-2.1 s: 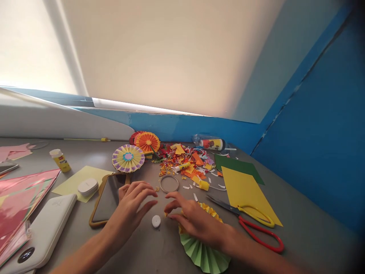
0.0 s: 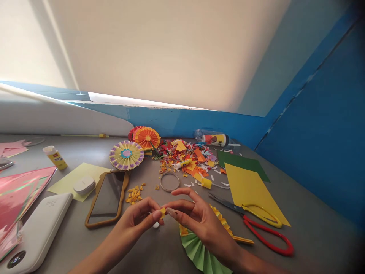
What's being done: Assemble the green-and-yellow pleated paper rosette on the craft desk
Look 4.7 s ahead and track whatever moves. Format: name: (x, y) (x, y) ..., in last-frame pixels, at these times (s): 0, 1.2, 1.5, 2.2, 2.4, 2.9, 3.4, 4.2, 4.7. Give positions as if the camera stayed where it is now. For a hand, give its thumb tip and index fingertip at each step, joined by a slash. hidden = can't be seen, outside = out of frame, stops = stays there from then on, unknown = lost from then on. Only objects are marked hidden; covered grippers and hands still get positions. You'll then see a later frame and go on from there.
left hand: (163, 210)/(161, 220) (164, 214)/(164, 222) (165, 216)/(171, 221) (166, 214)/(173, 219) (165, 212)/(172, 222) (165, 213)/(172, 222) (164, 210)/(172, 214) (166, 213)/(166, 219) (164, 213)/(162, 214)
right hand: (172, 211)/(174, 196) (171, 219)/(173, 197) (171, 219)/(173, 198) (174, 225)/(172, 203) (174, 228)/(168, 210) (174, 230)/(171, 200) (176, 225)/(161, 211) (176, 229)/(163, 213) (171, 223)/(159, 213)

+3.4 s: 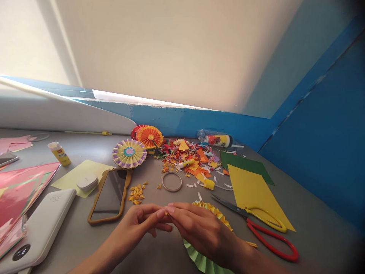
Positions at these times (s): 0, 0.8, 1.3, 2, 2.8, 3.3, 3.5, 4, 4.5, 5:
small round white glue cap: (159, 225) (159, 225) (159, 225) (159, 225) (158, 221) (158, 219) (159, 218) (159, 217) (158, 214) (158, 215)
left hand: (168, 210)/(176, 214) (170, 213)/(169, 219) (168, 213)/(166, 214) (165, 210)/(167, 220) (166, 220)/(161, 213) (156, 225)/(160, 204) (159, 226)/(162, 207) (160, 223)/(154, 210) (163, 222)/(151, 209) (163, 222)/(150, 208)
right hand: (180, 225)/(166, 212) (179, 229)/(167, 213) (174, 223)/(163, 213) (173, 219)/(164, 220) (174, 219)/(164, 211) (168, 224)/(161, 220) (169, 225)/(162, 221) (179, 225)/(159, 227) (172, 215)/(162, 212) (182, 221)/(166, 213)

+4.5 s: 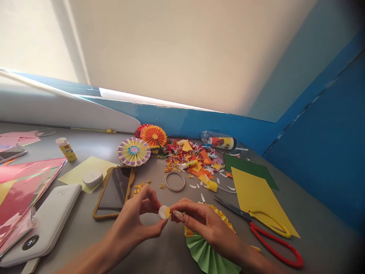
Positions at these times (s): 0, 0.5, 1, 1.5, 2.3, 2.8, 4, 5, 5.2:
green-and-yellow pleated paper rosette: (210, 237) (210, 237) (210, 237) (210, 237) (210, 237) (210, 237) (214, 246) (211, 243) (213, 241)
small yellow paper petal: (168, 211) (168, 212) (169, 221) (169, 230) (197, 222) hidden hidden (190, 229) (189, 227)
small round white glue cap: (164, 212) (163, 213) (166, 219) (166, 220) (162, 212) stops
left hand: (168, 221)/(156, 207) (168, 221)/(155, 206) (170, 231)/(158, 211) (161, 226)/(160, 215) (155, 224)/(164, 204) (176, 245)/(184, 237) (183, 238)/(186, 221) (184, 232)/(183, 212) (186, 233)/(185, 213)
right hand: (177, 214)/(167, 211) (187, 221)/(172, 212) (185, 229)/(171, 221) (184, 227)/(169, 231) (202, 223)/(199, 227) (212, 237)/(202, 246) (205, 238)/(198, 243) (213, 263)/(189, 237) (212, 222)/(194, 213)

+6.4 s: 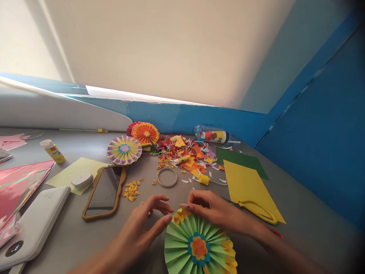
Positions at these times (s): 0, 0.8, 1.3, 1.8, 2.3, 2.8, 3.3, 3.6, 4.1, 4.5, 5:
green-and-yellow pleated paper rosette: (198, 248) (191, 256) (191, 249) (191, 253) (190, 258) (188, 252) (197, 258) (196, 257) (195, 258) (197, 254) (197, 255)
small yellow paper petal: (176, 218) (168, 222) (169, 220) (169, 220) (167, 223) hidden hidden hidden hidden hidden hidden
left hand: (169, 216)/(170, 202) (171, 220)/(169, 208) (170, 216)/(167, 209) (171, 220)/(170, 211) (171, 220)/(170, 214) (171, 217)/(169, 210) (175, 227)/(175, 213) (174, 227)/(175, 214) (173, 228)/(175, 214) (174, 227)/(174, 213) (174, 225)/(171, 208)
right hand: (184, 207)/(193, 213) (179, 210)/(188, 218) (181, 206)/(190, 214) (180, 207)/(190, 217) (177, 215)/(189, 221) (179, 226)/(175, 202) (184, 227)/(176, 204) (181, 231)/(174, 207) (181, 231)/(173, 209) (183, 230)/(174, 204) (179, 232)/(170, 208)

